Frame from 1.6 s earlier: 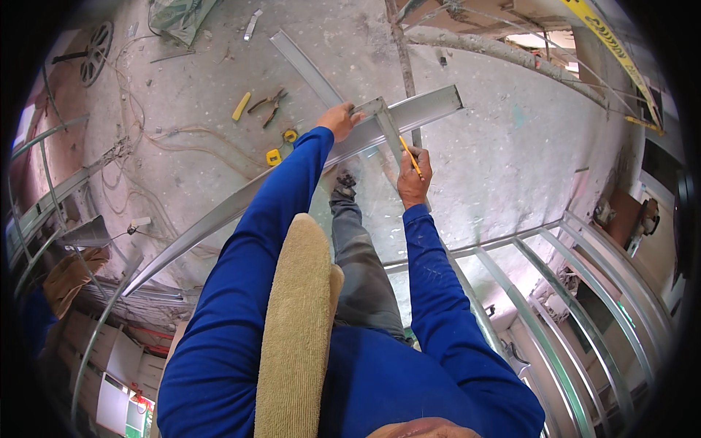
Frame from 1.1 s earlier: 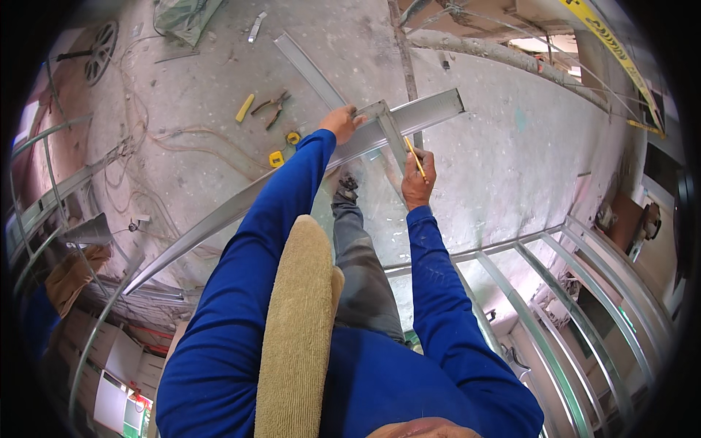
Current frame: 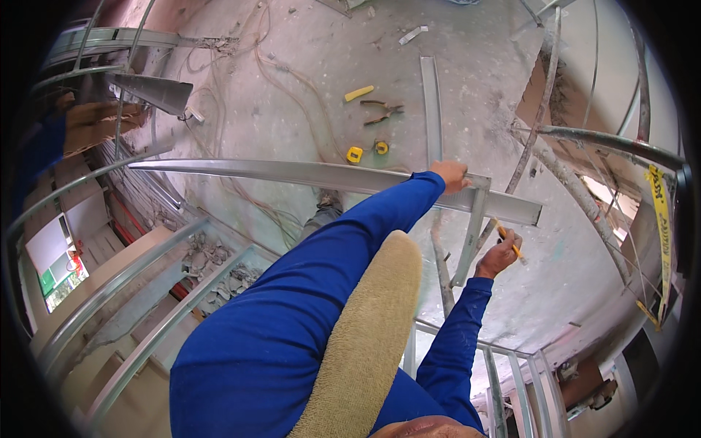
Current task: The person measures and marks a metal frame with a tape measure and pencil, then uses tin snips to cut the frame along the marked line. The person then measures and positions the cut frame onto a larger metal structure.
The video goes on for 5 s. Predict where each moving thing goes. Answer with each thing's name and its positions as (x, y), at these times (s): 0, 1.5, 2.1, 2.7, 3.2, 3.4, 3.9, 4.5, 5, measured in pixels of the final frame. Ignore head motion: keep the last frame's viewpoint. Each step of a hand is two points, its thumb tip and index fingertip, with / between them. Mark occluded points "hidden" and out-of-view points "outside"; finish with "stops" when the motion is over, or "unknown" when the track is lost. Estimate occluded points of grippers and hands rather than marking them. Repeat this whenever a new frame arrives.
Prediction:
long silver metal channel: (340, 177) (290, 195) (274, 194) (326, 198) (297, 191) (300, 194) (284, 210) (312, 259) (320, 286)
metal try square: (475, 221) (347, 133) stops
yellow pencil: (510, 244) (358, 123) stops
tin snips: (386, 111) (386, 111) (403, 91) (416, 223) (481, 275) (465, 273) (477, 297) (459, 351) (411, 335)
left hand: (469, 183)/(460, 175) (358, 217)/(347, 207) (346, 218)/(343, 206) (401, 225)/(411, 202) (448, 226)/(441, 203) (429, 227)/(423, 217) (390, 227)/(386, 216) (410, 299)/(402, 279) (412, 321)/(397, 297)
right hand: (505, 230)/(501, 229) (358, 127)/(368, 127) (403, 93)/(415, 97) (402, 247)/(409, 234) (461, 282)/(466, 273) (449, 295)/(451, 284) (451, 297)/(459, 289) (431, 336)/(444, 332) (394, 349)/(400, 335)

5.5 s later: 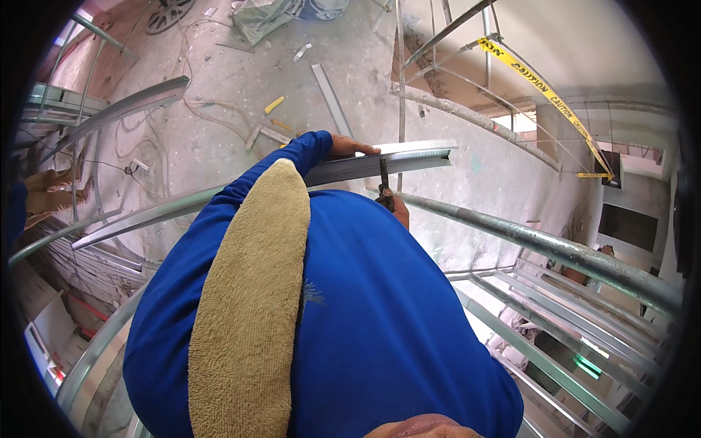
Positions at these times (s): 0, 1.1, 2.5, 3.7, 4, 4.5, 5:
long silver metal channel: (318, 174) (321, 175) (241, 188) (242, 189) (242, 191) (237, 188) (233, 189)
left hand: (380, 151)/(362, 167) (381, 154)/(360, 159) (359, 179)/(359, 169) (357, 181)/(358, 172) (358, 178)/(359, 168) (354, 180)/(355, 171) (352, 180)/(356, 172)
right hand: (381, 212)/(379, 199) (385, 207)/(384, 197) (380, 213)/(387, 208) (378, 217)/(387, 202) (382, 216)/(390, 214) (379, 213)/(383, 206) (381, 209)/(386, 199)

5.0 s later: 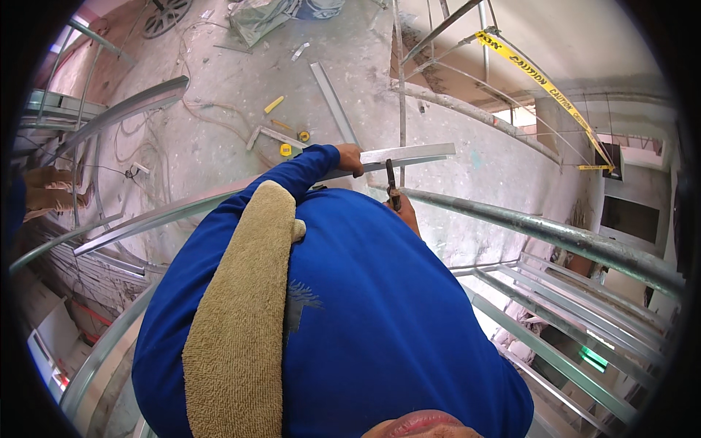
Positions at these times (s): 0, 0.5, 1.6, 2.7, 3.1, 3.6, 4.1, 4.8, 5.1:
long silver metal channel: (235, 188) (235, 191) (237, 192) (238, 194) (228, 193) (227, 194) (216, 202) (220, 199) (211, 204)
tin snips: (392, 186) (393, 194) (398, 193) (401, 198) (402, 188) stops
right hand: (384, 204)/(390, 195) (385, 209)/(391, 206) (390, 210)/(396, 208) (394, 211)/(400, 203) (393, 206)/(396, 197) (396, 208)/(403, 203) (397, 205)/(400, 197) (398, 210)/(403, 204) (397, 205)/(401, 198)

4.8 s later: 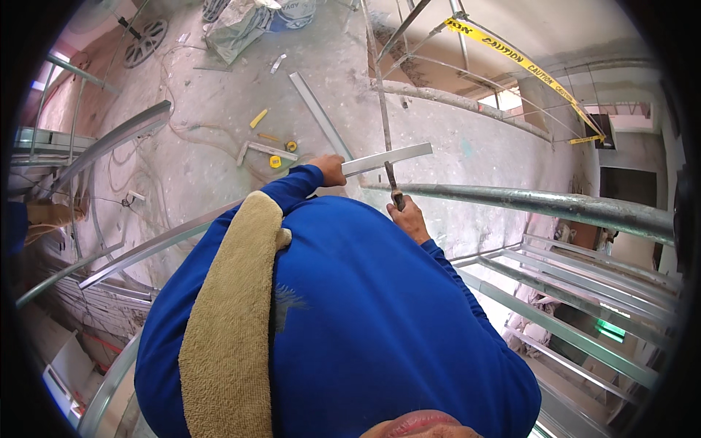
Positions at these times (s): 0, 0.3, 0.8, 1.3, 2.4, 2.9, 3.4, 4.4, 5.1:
long silver metal channel: (214, 216) (206, 221) (207, 218) (205, 218) (211, 215) (206, 218) stops
tin snips: (394, 188) (395, 184) (395, 185) (395, 184) (400, 184) (402, 182) (405, 186) (408, 184) (410, 184)
right hand: (389, 206)/(394, 199) (387, 201)/(391, 194) (390, 203)/(397, 201) (388, 199)/(392, 196) (396, 200)/(401, 196) (395, 198)/(398, 194) (396, 198)/(397, 193) (401, 199)/(404, 195) (402, 199)/(405, 198)

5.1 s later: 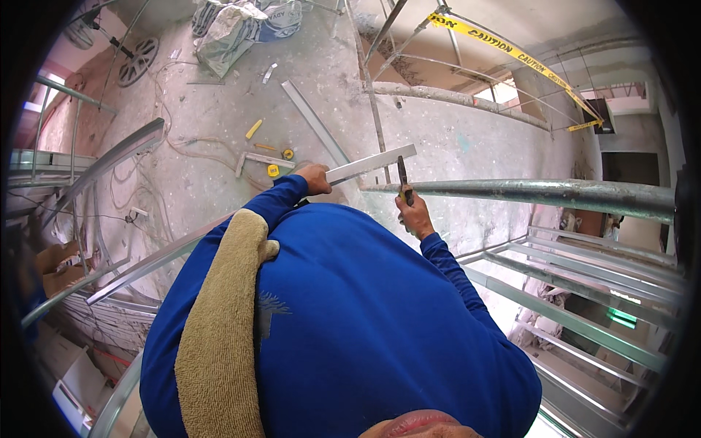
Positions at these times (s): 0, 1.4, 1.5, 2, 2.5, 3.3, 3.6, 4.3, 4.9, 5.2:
long silver metal channel: (202, 233) (203, 233) (202, 234) (202, 233) (203, 231) (201, 233) (202, 233) (200, 237) (213, 223) (216, 229)
tin snips: (404, 184) (410, 183) (410, 183) (412, 183) (413, 180) (414, 179) (414, 178) (408, 188) (370, 205) (371, 205)
left hand: (326, 187)/(322, 178) (324, 189)/(323, 179) (324, 190)/(322, 179) (324, 188)/(321, 178) (323, 188)/(321, 178) (321, 189)/(321, 178) (321, 186)/(319, 174) (316, 188)/(320, 179) (318, 175)/(323, 177) (331, 184)/(330, 183)
right hand: (397, 199)/(400, 199) (402, 198)/(404, 193) (403, 197)/(404, 192) (406, 197)/(411, 190) (405, 195)/(408, 187) (407, 193)/(408, 190) (408, 193)/(412, 192) (402, 207)/(403, 196) (371, 227)/(369, 219) (367, 222)/(365, 216)

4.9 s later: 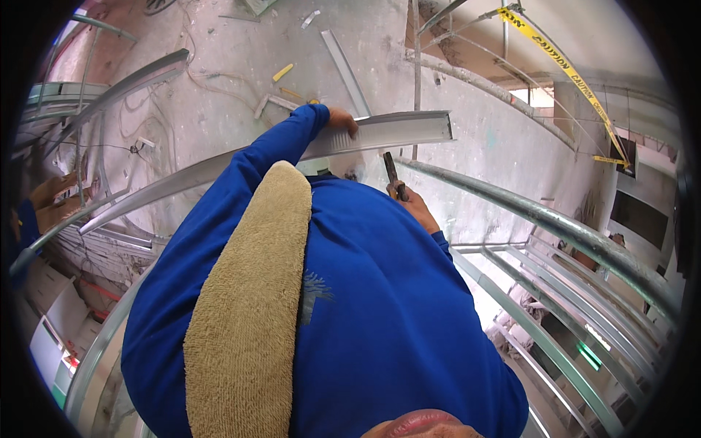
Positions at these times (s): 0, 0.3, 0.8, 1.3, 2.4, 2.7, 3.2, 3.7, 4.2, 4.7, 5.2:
long silver metal channel: (225, 166) (227, 173) (221, 171) (220, 171) (263, 164) (263, 166) (264, 168) (257, 171) (252, 175) (247, 171) (247, 167)
left hand: (347, 135)/(351, 138) (359, 148)/(357, 146) (371, 153)/(349, 141) (370, 159)/(348, 143) (375, 162)/(357, 146) (375, 163)/(358, 146) (376, 164)/(359, 147) (357, 164)/(353, 157) (354, 171)/(352, 166) (351, 168)/(350, 163) (351, 165)/(349, 160)
right hand: (391, 203)/(390, 193) (389, 197)/(388, 190) (388, 194)/(389, 185) (387, 203)/(390, 196) (390, 208)/(396, 208) (391, 207)/(396, 207) (388, 208)/(396, 209) (388, 212)/(393, 216) (391, 211)/(394, 211) (388, 210)/(391, 210) (387, 205)/(392, 202)

